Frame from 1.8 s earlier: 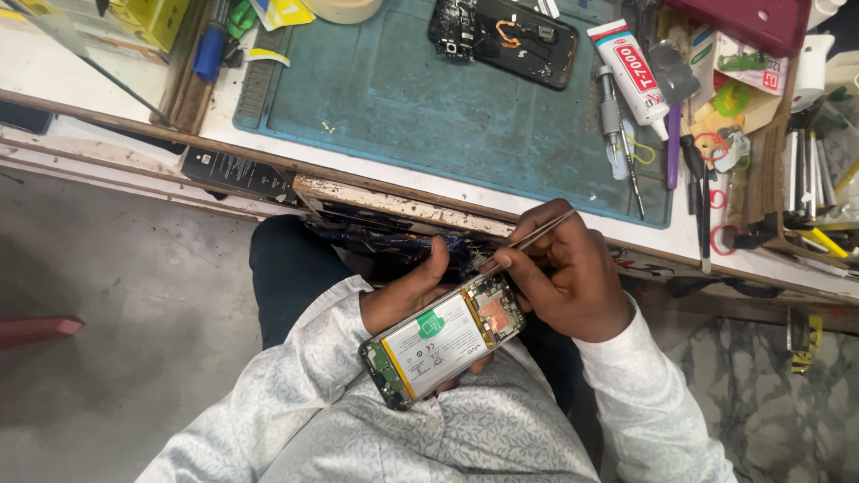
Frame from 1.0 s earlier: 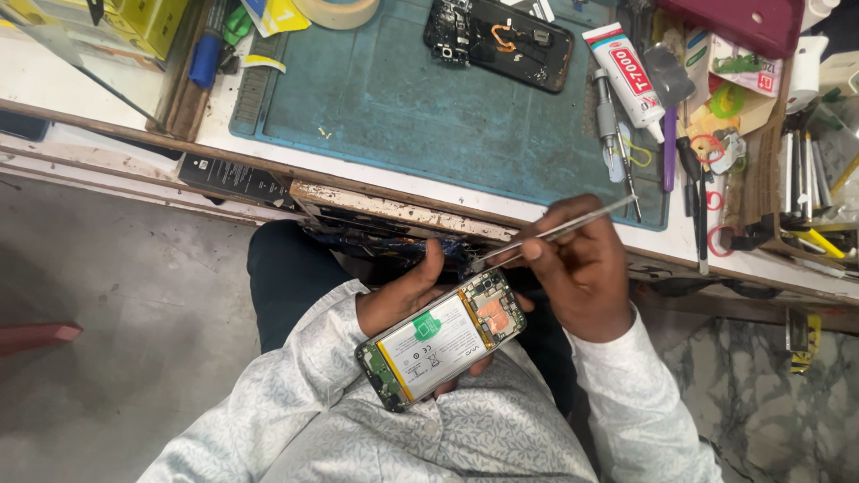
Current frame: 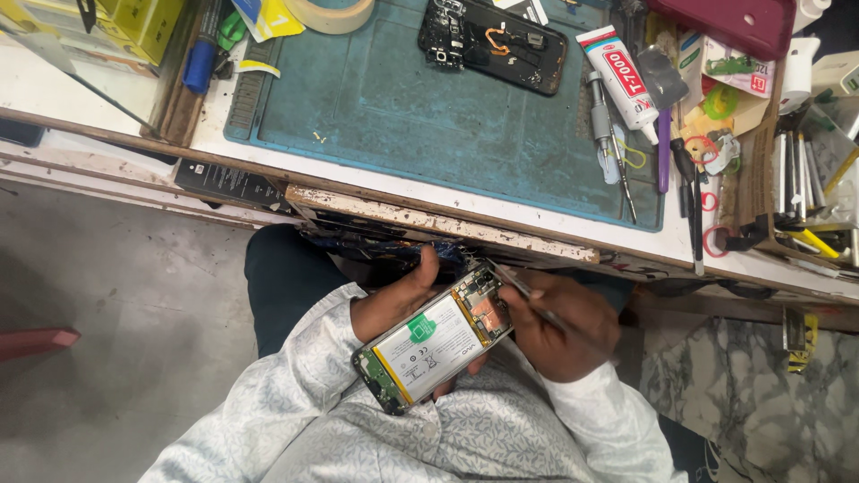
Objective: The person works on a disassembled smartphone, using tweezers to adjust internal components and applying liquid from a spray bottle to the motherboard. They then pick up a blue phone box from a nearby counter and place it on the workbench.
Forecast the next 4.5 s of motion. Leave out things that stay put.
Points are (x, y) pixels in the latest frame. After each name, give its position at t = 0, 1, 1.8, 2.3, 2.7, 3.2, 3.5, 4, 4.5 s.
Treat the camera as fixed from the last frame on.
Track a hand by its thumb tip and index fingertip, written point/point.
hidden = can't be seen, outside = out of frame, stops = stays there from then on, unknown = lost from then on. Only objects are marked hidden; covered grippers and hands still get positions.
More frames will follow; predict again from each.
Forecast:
opened smartphone with exposed battery: (438, 338) (434, 336) (456, 261) (474, 206) (481, 202) (478, 206) (478, 205) (484, 192) (482, 193)
metal tweezers: (550, 315) (561, 227) (626, 225) (646, 172) (657, 164) (656, 135) (644, 140) (587, 186) (627, 130)
left hand: (422, 249)/(490, 330) (420, 245)/(517, 303) (451, 239)/(497, 175) (496, 198)/(514, 151) (505, 199)/(515, 144) (496, 200)/(514, 150) (499, 202)/(518, 148) (503, 203)/(507, 133) (497, 199)/(517, 141)
right hand: (507, 290)/(535, 293) (538, 231)/(554, 216) (584, 219)/(629, 211) (597, 166)/(647, 153) (615, 156)/(658, 140) (590, 119)/(650, 104) (576, 124)/(635, 112) (536, 135)/(589, 147) (582, 110)/(611, 108)

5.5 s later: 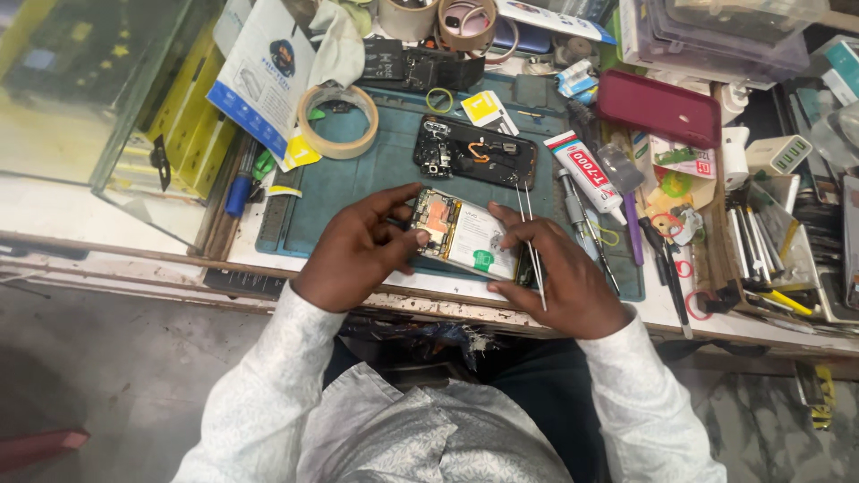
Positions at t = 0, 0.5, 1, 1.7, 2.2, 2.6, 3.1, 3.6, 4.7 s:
metal tweezers: (532, 244) (524, 249) (542, 241) (519, 268) (521, 272) (526, 273) (519, 264) (499, 264) (519, 261)
left hand: (426, 240)/(421, 188) (418, 258)/(410, 200) (414, 241)/(414, 196) (411, 238)/(415, 202) (411, 238)/(415, 203) (417, 241)/(413, 203) stops
right hand: (492, 286)/(510, 242) (492, 280)/(497, 245) (513, 248)/(509, 226) (477, 256)/(479, 239) (479, 256)/(481, 250) (487, 253)/(492, 246) (483, 245)/(490, 231) (463, 248)/(471, 236) (479, 240)/(483, 229)

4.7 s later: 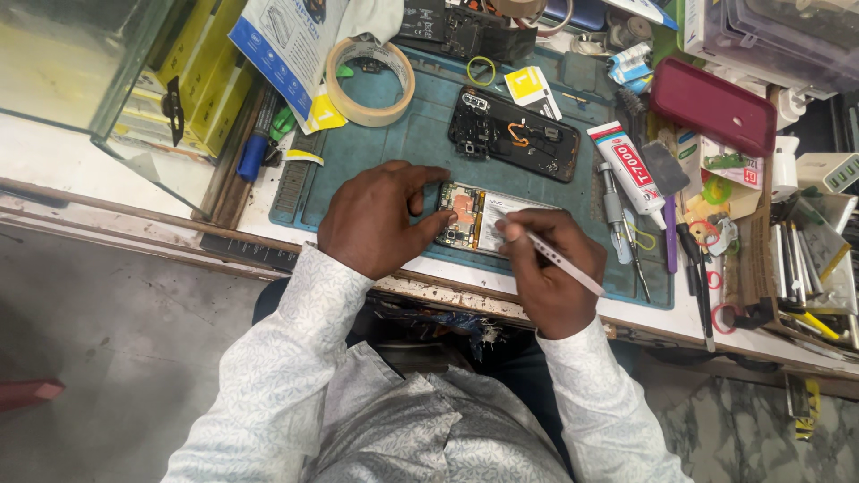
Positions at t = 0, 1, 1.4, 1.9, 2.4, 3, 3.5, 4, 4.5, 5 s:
opened smartphone with exposed battery: (499, 221) (491, 221) (497, 222) (492, 225) (492, 224) (488, 224) (488, 219) (472, 222) (480, 222) (482, 223)
metal tweezers: (550, 255) (515, 242) (524, 241) (514, 236) (520, 233) (522, 232) (526, 216) (512, 203) (518, 202) (525, 205)
left hand: (446, 222)/(442, 178) (439, 216)/(441, 177) (440, 219)/(442, 174) (439, 219)/(445, 176) (438, 220)/(443, 179) (454, 249)/(444, 172) (457, 251)/(443, 169) (443, 253)/(431, 173) (450, 255)/(436, 172) (453, 248)/(443, 168)
right hand: (510, 227)/(515, 216) (499, 224)/(492, 203) (503, 229)/(497, 203) (498, 230)/(490, 192) (497, 225)/(494, 194) (496, 224)/(494, 189) (490, 209)/(503, 185) (472, 195)/(486, 176) (475, 194)/(492, 177) (486, 194)/(497, 178)

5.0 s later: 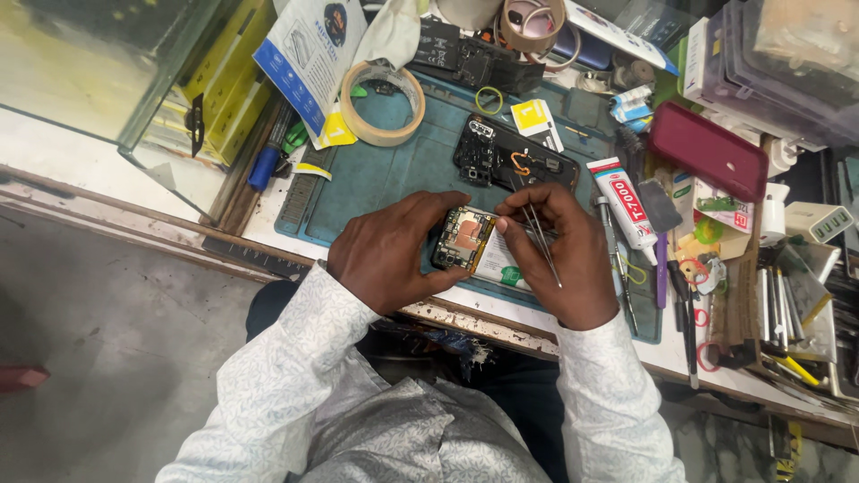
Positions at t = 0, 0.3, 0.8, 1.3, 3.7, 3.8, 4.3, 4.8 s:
opened smartphone with exposed battery: (495, 251) (505, 248) (501, 249) (492, 273) (401, 246) (402, 265) (426, 301) (436, 299)
metal tweezers: (541, 237) (564, 247) (593, 281) (585, 296) (552, 274) stops
clear spray bottle: hidden hidden hidden hidden (657, 312) (651, 309) (534, 412) (548, 399)
left hand: (465, 274)/(460, 195) (470, 272)/(475, 180) (496, 236)/(507, 215) (503, 239)/(507, 231) (423, 232)/(398, 191) (422, 242)/(401, 202) (461, 280)/(432, 233) (468, 281)/(436, 233)
right hand: (501, 223)/(513, 208) (519, 229)/(532, 213) (542, 244)/(568, 235) (542, 266)/(563, 248) (635, 293)/(802, 207) (608, 311)/(759, 212) (580, 432)/(595, 225) (611, 420)/(634, 220)

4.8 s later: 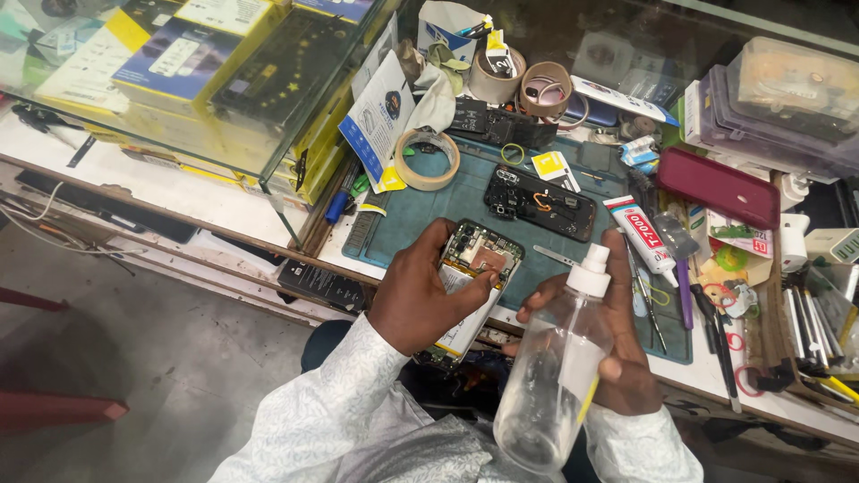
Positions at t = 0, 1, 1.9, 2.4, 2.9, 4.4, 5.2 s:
opened smartphone with exposed battery: (467, 295) (475, 295) (480, 296) (483, 297) (495, 290) stops
clear spray bottle: (557, 369) (557, 393) (541, 345) (541, 348) (546, 347) (543, 349) (538, 353)
left hand: (491, 279)/(466, 247) (500, 286)/(476, 251) (504, 293)/(483, 253) (507, 293)/(486, 253) (516, 295)/(493, 249) (520, 298)/(495, 253) (521, 299)/(495, 256)
right hand: (602, 367)/(613, 234) (581, 359)/(565, 256) (515, 347)/(539, 275) (515, 343)/(539, 279) (519, 336)/(557, 280) (516, 341)/(561, 287) (514, 339)/(554, 291)

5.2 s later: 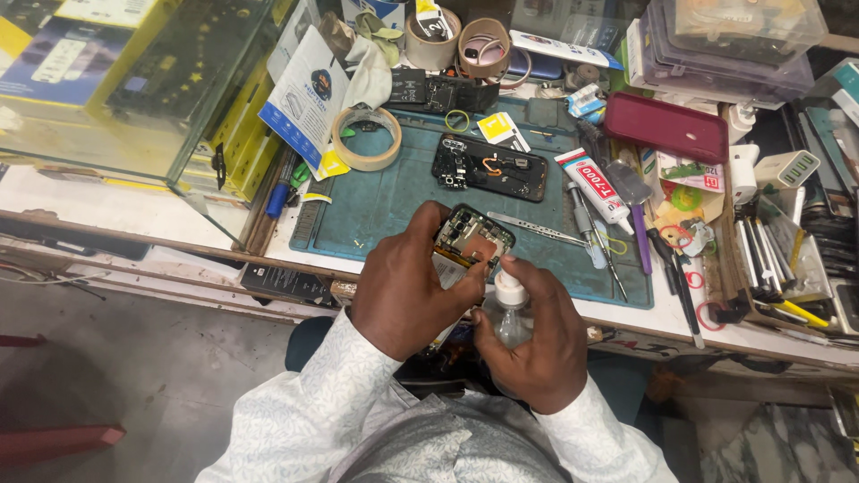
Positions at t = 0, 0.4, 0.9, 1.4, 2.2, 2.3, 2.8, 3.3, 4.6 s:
opened smartphone with exposed battery: (459, 268) (460, 269) (464, 271) (443, 264) (488, 247) (487, 242) (403, 286) hidden hidden
clear spray bottle: (507, 323) (514, 328) (520, 325) (786, 307) hidden hidden hidden hidden hidden
left hand: (483, 271)/(451, 230) (485, 275)/(454, 231) (487, 276)/(454, 230) (471, 275)/(459, 231) (497, 271)/(505, 220) (497, 263)/(505, 212) (335, 351)/(334, 289) outside unknown
right hand: (483, 312)/(514, 258) (485, 313)/(513, 258) (492, 319)/(521, 258) (803, 281)/outside (803, 90)/(829, 83) (745, 89)/(771, 78) (598, 161)/(625, 126) outside outside

